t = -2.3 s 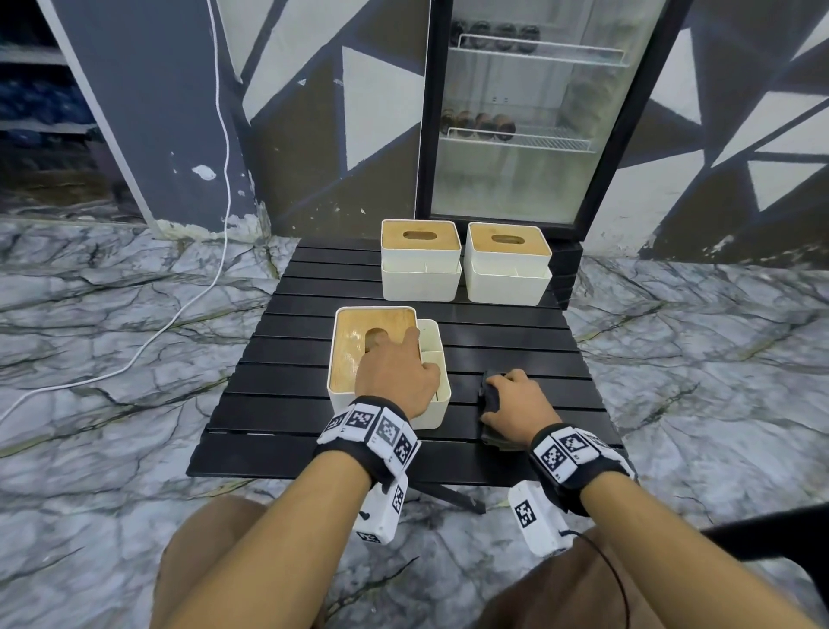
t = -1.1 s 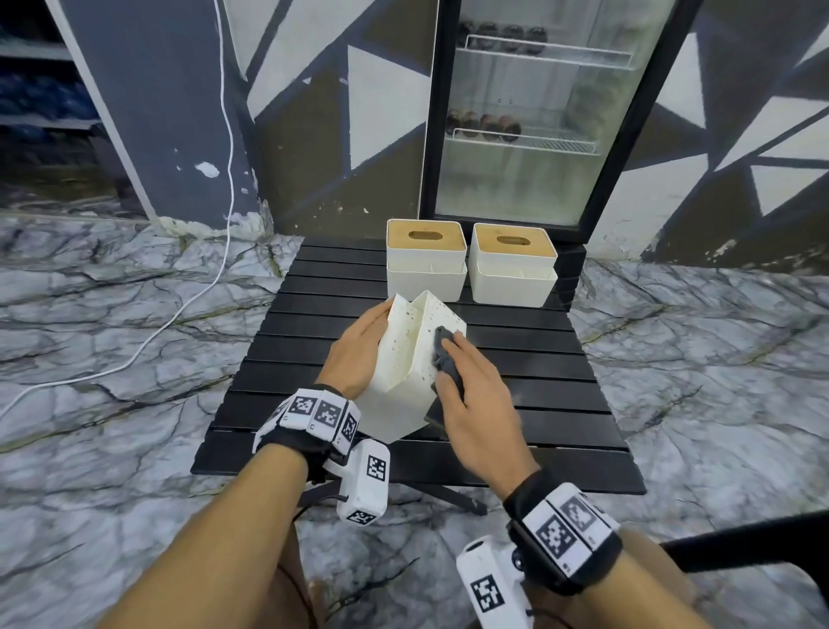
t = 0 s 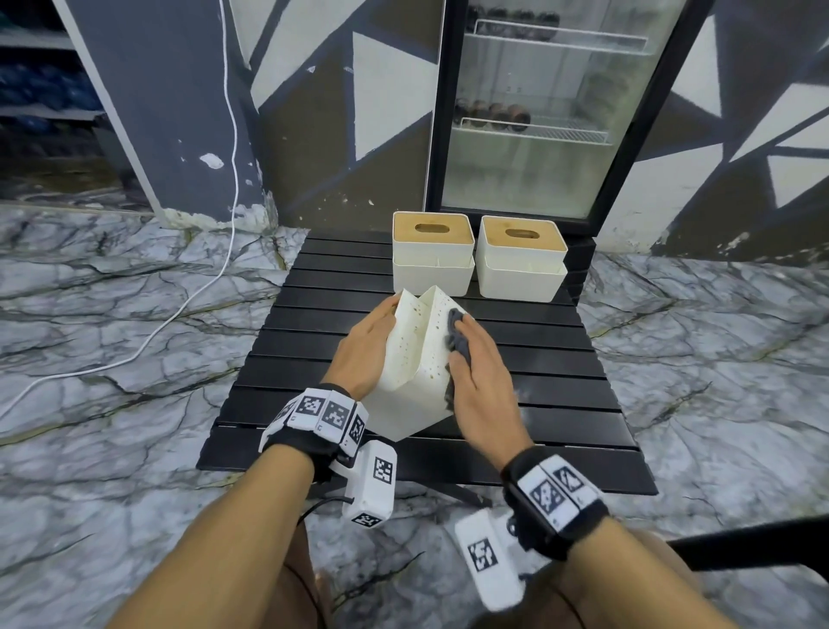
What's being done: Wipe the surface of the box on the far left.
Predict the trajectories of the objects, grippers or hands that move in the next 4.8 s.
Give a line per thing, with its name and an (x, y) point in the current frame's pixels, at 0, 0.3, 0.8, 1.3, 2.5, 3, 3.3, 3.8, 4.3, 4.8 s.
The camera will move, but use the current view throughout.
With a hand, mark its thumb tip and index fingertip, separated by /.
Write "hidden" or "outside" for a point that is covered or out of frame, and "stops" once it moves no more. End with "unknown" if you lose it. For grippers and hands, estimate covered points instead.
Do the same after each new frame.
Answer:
dark grey cloth: (456, 342) (460, 302) (505, 320) (423, 349) (429, 292) (425, 279) (427, 275) (467, 319) (495, 405) (504, 442)
left hand: (395, 308)/(412, 291) (391, 307)/(407, 285) (393, 309)/(409, 286) (389, 312)/(406, 288) (386, 313)/(402, 286) (383, 315)/(403, 288) (385, 315)/(404, 288) (375, 312)/(391, 290) (367, 316)/(376, 298) (361, 340)/(357, 324)
right hand: (457, 352)/(457, 318) (462, 303)/(450, 305) (513, 316)/(498, 317) (422, 362)/(432, 317) (430, 307)/(435, 278) (430, 280)/(425, 289) (427, 276)/(427, 289) (466, 323)/(466, 335) (485, 393)/(488, 378) (431, 355)/(436, 339)

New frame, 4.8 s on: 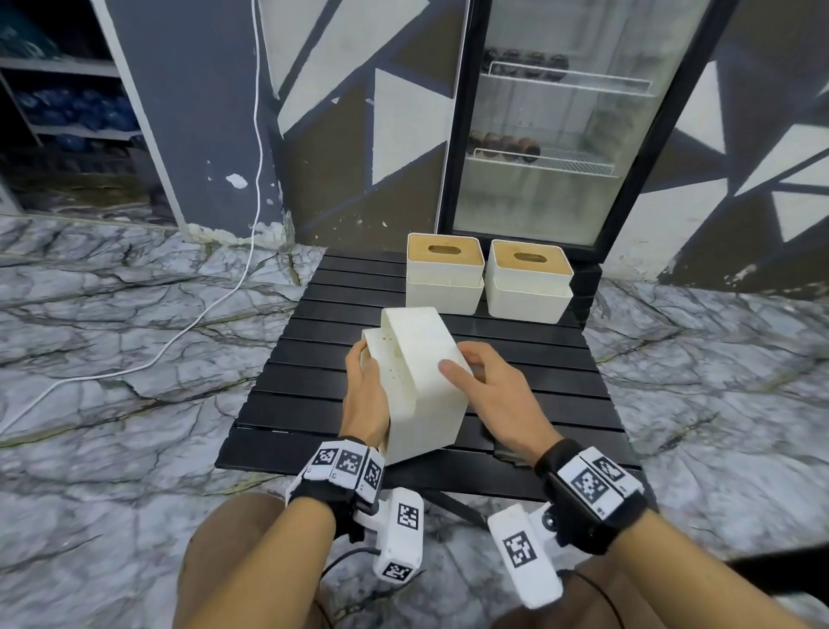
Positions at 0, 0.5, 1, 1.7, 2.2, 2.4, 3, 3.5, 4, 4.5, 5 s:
white tissue box with wooden lid: (416, 384) (417, 380) (433, 383) stops
dark grey cloth: (508, 451) (508, 451) (508, 451) (505, 426) (474, 378) (454, 367) (443, 370) (446, 376) (463, 375) (475, 364) (425, 392)
left hand: (375, 350)/(373, 334) (386, 332)/(374, 294) (421, 399)/(413, 322) (430, 396)/(410, 323) (435, 380)/(407, 328) (414, 350)/(408, 330) (414, 352)/(408, 333) (414, 354)/(407, 331) (413, 354)/(407, 330) (413, 353)/(406, 329) (399, 347)/(406, 330)
right hand: (442, 364)/(447, 350) (450, 386)/(460, 337) (489, 372)/(474, 318) (508, 421)/(495, 401) (480, 392)/(470, 360) (459, 384)/(449, 362) (446, 384)/(438, 376) (450, 391)/(438, 376) (473, 403)/(457, 370) (488, 386)/(474, 359) (443, 425)/(426, 394)

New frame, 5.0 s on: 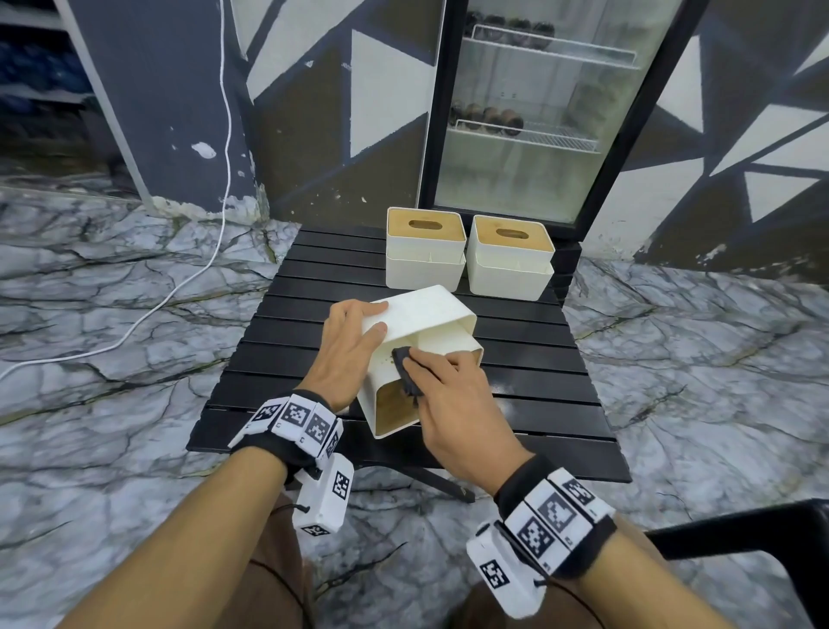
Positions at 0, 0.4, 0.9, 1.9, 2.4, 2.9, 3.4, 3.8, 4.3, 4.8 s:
dark grey cloth: (405, 368) (379, 363) (384, 357) (397, 360) (421, 360) (462, 326) (449, 301) (426, 293) (376, 295) (440, 298)
left hand: (379, 324)/(386, 306) (378, 324)/(383, 304) (383, 324)/(383, 303) (386, 332)/(383, 306) (389, 336)/(385, 303) (369, 290)/(363, 306) (361, 295)/(380, 314) (359, 297)/(375, 300) (357, 331)/(363, 300) (365, 326)/(371, 300)
right hand: (424, 402)/(407, 371) (381, 393)/(369, 364) (389, 390)/(373, 372) (418, 380)/(398, 358) (444, 373)/(421, 352) (475, 333)/(457, 305) (457, 310)/(446, 288) (440, 321)/(424, 290) (398, 324)/(375, 307) (460, 313)/(448, 318)

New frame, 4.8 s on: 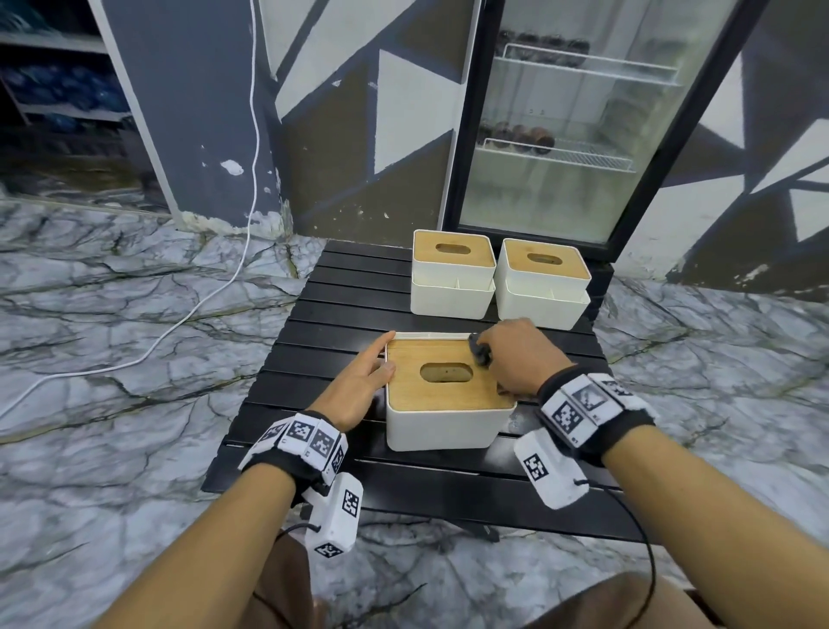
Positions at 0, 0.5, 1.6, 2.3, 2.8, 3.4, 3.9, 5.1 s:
white tissue box with wooden lid: (447, 390) (444, 392) (444, 391) (431, 390) (429, 400) (440, 402) (430, 393) (359, 328)
dark grey cloth: (481, 350) (406, 370) (528, 385) (532, 453) stops
left hand: (391, 361)/(397, 333) (388, 360)/(396, 332) (386, 358)/(391, 334) (390, 349)/(392, 327) (386, 365)/(392, 377) (419, 357)/(419, 326) (397, 368)/(388, 337) (319, 356)/(308, 303)
right hand: (494, 351)/(479, 355) (425, 379)/(404, 379) (549, 397)/(531, 391) (468, 414)/(479, 393) (451, 376)/(467, 357) (455, 431)/(486, 377) (496, 379)/(504, 358) (391, 363)/(402, 305)

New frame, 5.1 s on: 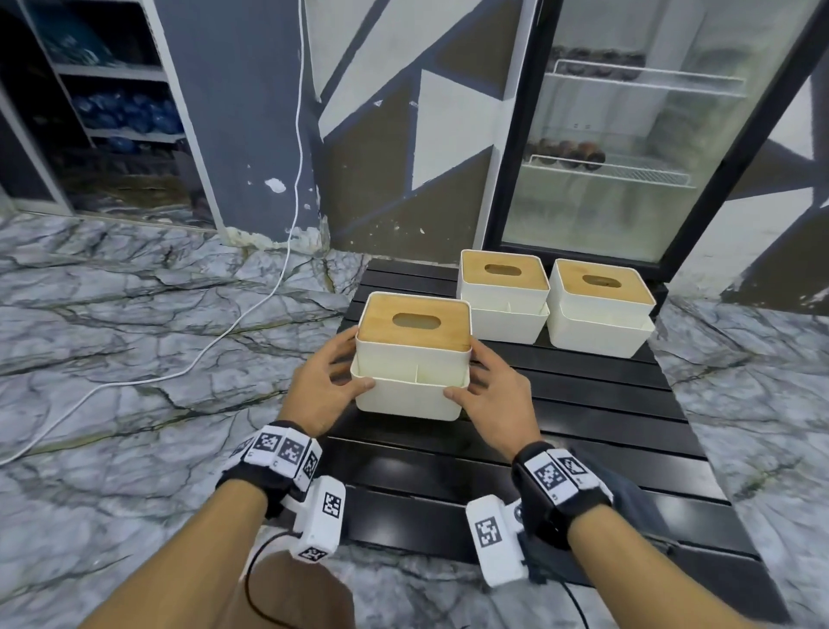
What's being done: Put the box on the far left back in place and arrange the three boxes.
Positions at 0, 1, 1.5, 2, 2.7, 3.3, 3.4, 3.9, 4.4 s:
white tissue box with wooden lid: (412, 355) (407, 292) (408, 286) stops
left hand: (371, 384)/(361, 329) (375, 308)/(367, 269) (378, 300)/(371, 262) (378, 296)/(370, 258) (380, 285)/(368, 250) (482, 313)/(475, 282) (477, 313)/(473, 282) (471, 307)/(467, 273) (475, 308)/(468, 274)
right hand: (448, 395)/(460, 334) (432, 314)/(445, 283) (436, 304)/(448, 275) (435, 300)/(445, 272) (447, 295)/(452, 274) (527, 316)/(544, 286) stops

